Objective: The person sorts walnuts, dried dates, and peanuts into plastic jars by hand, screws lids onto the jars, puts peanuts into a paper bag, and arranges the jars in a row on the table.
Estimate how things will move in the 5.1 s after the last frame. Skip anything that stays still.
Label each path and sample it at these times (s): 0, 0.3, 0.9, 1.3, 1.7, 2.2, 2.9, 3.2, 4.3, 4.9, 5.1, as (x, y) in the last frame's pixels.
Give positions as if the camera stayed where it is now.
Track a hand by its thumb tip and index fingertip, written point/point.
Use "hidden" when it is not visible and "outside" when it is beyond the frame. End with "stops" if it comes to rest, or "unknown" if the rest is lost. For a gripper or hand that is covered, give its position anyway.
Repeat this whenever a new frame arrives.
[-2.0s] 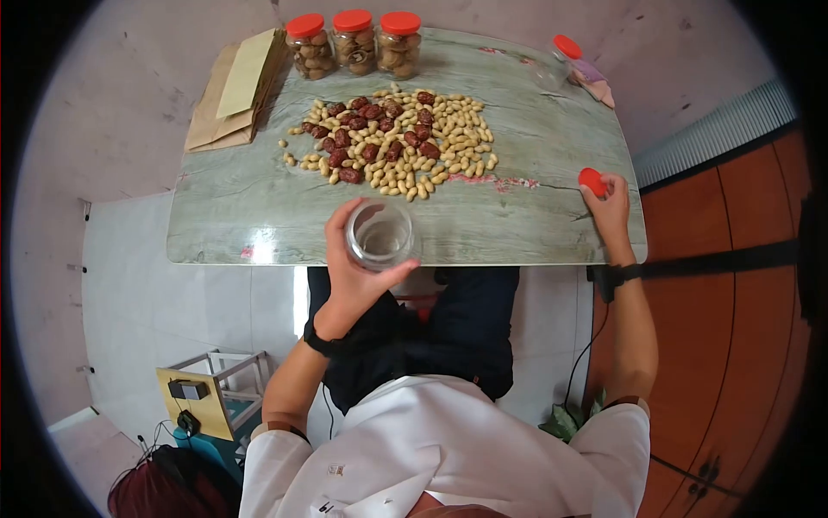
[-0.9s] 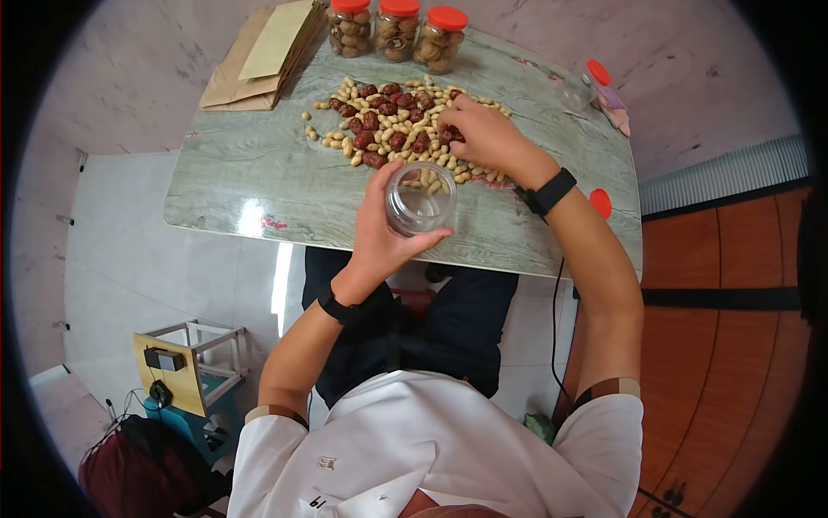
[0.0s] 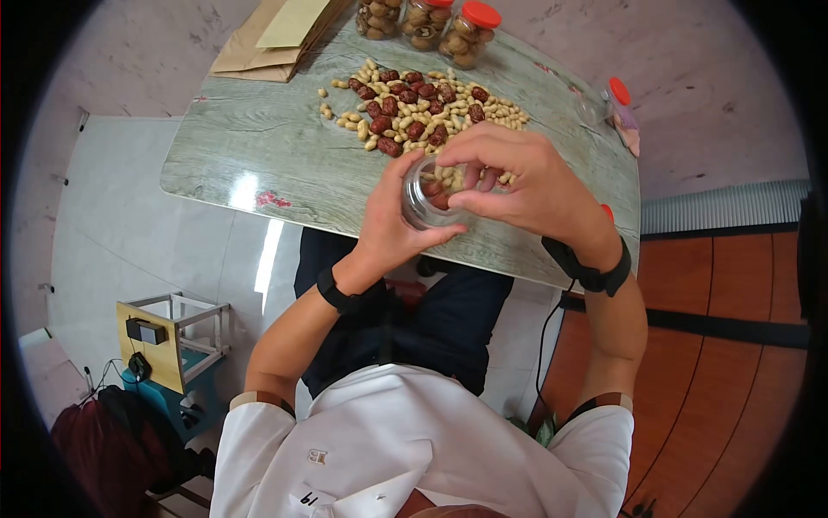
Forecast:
dried red date: (476, 113) (476, 113) (478, 110) (487, 110) (488, 107) (432, 191) hidden hidden hidden hidden hidden
left hand: (460, 232)/(420, 150) (461, 232)/(421, 151) (458, 233)/(419, 151) (462, 233)/(422, 152) (459, 232)/(416, 148) (460, 229)/(417, 147) (359, 93)/(360, 72) (355, 97)/(366, 84) (368, 100)/(376, 84) stops
right hand: (459, 192)/(449, 169) (487, 113)/(483, 87) (478, 115)/(483, 101) (496, 106)/(497, 91) (485, 114)/(483, 101) (454, 204)/(459, 154) (489, 216)/(505, 161) (464, 204)/(479, 177) (465, 203)/(473, 190) stops

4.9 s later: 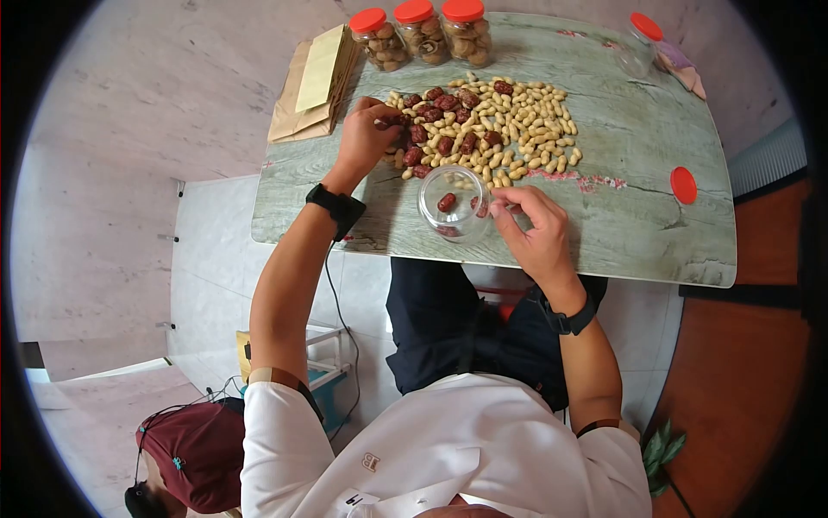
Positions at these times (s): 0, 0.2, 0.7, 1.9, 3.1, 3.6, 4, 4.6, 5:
handful of dried red dates: (393, 123) (394, 122) (436, 169) (452, 213) hidden hidden hidden hidden hidden
handful of dried red dates: (430, 102) (430, 102) (430, 102) (443, 98) (442, 97) (443, 97) (424, 83) (435, 186) (431, 183)
left hand: (398, 127)/(398, 111) (398, 126)/(396, 111) (422, 180)/(437, 153) (451, 107)/(447, 86) (442, 109)/(449, 92) (446, 113)/(453, 95) (438, 95)/(438, 88) (434, 196)/(455, 176) (450, 200)/(462, 173)

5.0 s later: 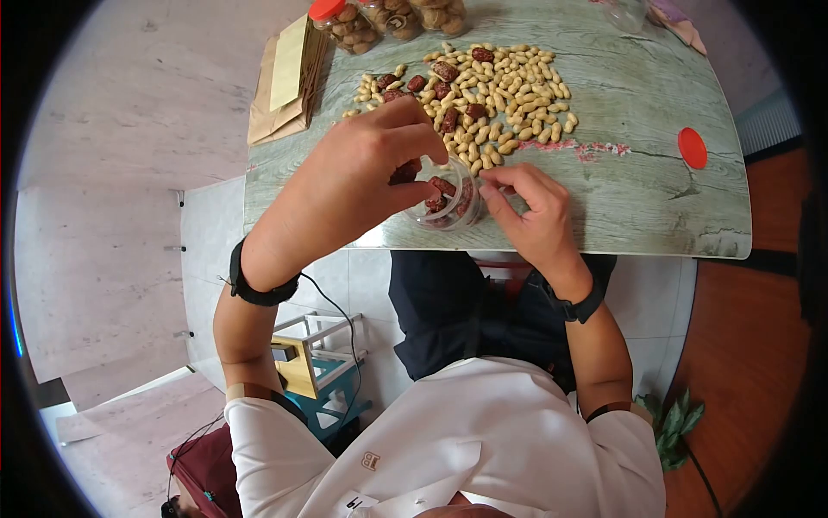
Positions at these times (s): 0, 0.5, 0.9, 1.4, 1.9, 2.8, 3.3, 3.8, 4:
handful of dried red dates: (408, 172) (437, 188) hidden hidden hidden hidden hidden hidden hidden
handful of dried red dates: hidden (484, 54) (484, 54) (483, 55) (485, 54) (481, 100) (479, 106) (445, 93) (433, 172)
left hand: (426, 191)/(435, 160) (432, 69)/(443, 51) (476, 60)/(490, 46) (472, 56)/(478, 44) (482, 60)/(491, 45) (474, 103)/(496, 95) (470, 115)/(491, 107) (438, 105)/(467, 68) (425, 184)/(458, 169)

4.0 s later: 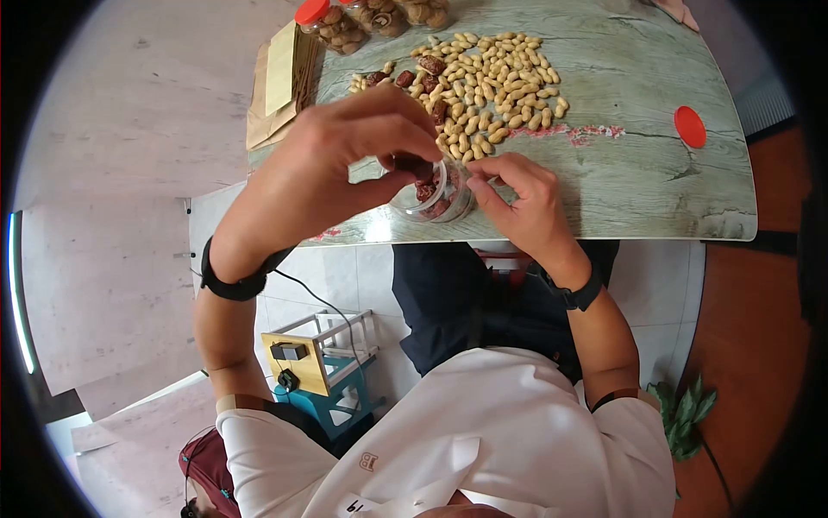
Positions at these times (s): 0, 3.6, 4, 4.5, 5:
handful of dried red dates: (431, 67) (438, 71) (404, 128) (424, 180) hidden
left hand: (406, 177)/(434, 160) (425, 81)/(445, 59) (378, 133)/(409, 102) (391, 170)/(417, 140) (392, 110)/(396, 97)

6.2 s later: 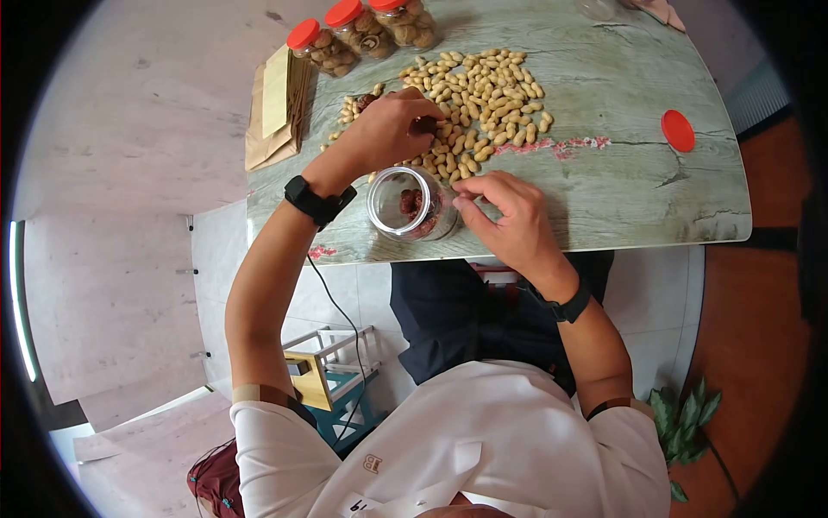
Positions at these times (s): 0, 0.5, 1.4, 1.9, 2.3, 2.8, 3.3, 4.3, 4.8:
handful of dried red dates: (423, 126) (427, 127) (403, 190) (408, 200) hidden hidden hidden hidden hidden
pair of dried red dates: (372, 109) (372, 109) (372, 109) (372, 109) (372, 109) (364, 107) (368, 95) (421, 194) hidden
pair of dried red dates: hidden hidden hidden hidden hidden hidden (345, 129) (345, 129) (388, 107)
left hand: (426, 137)/(441, 115) (417, 137)/(437, 115) (376, 202)/(397, 181) (330, 138)/(341, 112) (417, 264)/(348, 163) (441, 239)/(380, 176) (437, 239)/(380, 181) stops
right hand: (460, 200)/(466, 192) (459, 201)/(466, 191) (459, 200)/(462, 188) (462, 200)/(462, 188) (465, 172)/(453, 145) (368, 108)/(354, 94) (369, 107)/(363, 99) (370, 201)/(339, 189) (389, 99)/(383, 103)

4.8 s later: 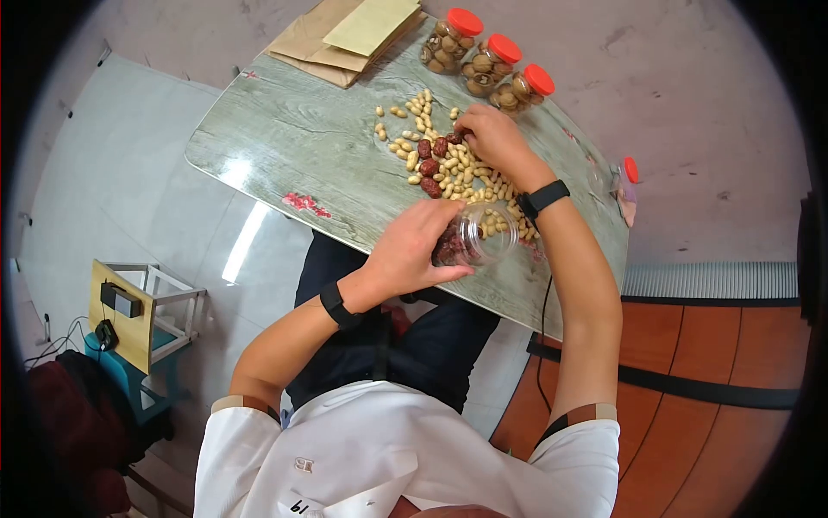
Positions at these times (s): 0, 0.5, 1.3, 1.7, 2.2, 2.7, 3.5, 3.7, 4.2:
pair of dried red dates: (457, 135) (462, 130) (490, 120) (521, 229) hidden hidden hidden hidden hidden
pair of dried red dates: (432, 148) (432, 148) (432, 148) (432, 148) (432, 148) (430, 153) (437, 151) (465, 136) (524, 242)
right hand: (469, 133)/(459, 130) (464, 134)/(465, 123) (482, 129)/(483, 117) (517, 231)/(511, 212) (499, 207)/(493, 183) (442, 153)/(420, 148) (445, 156)/(432, 144) (463, 143)/(452, 131) (516, 242)/(500, 223)

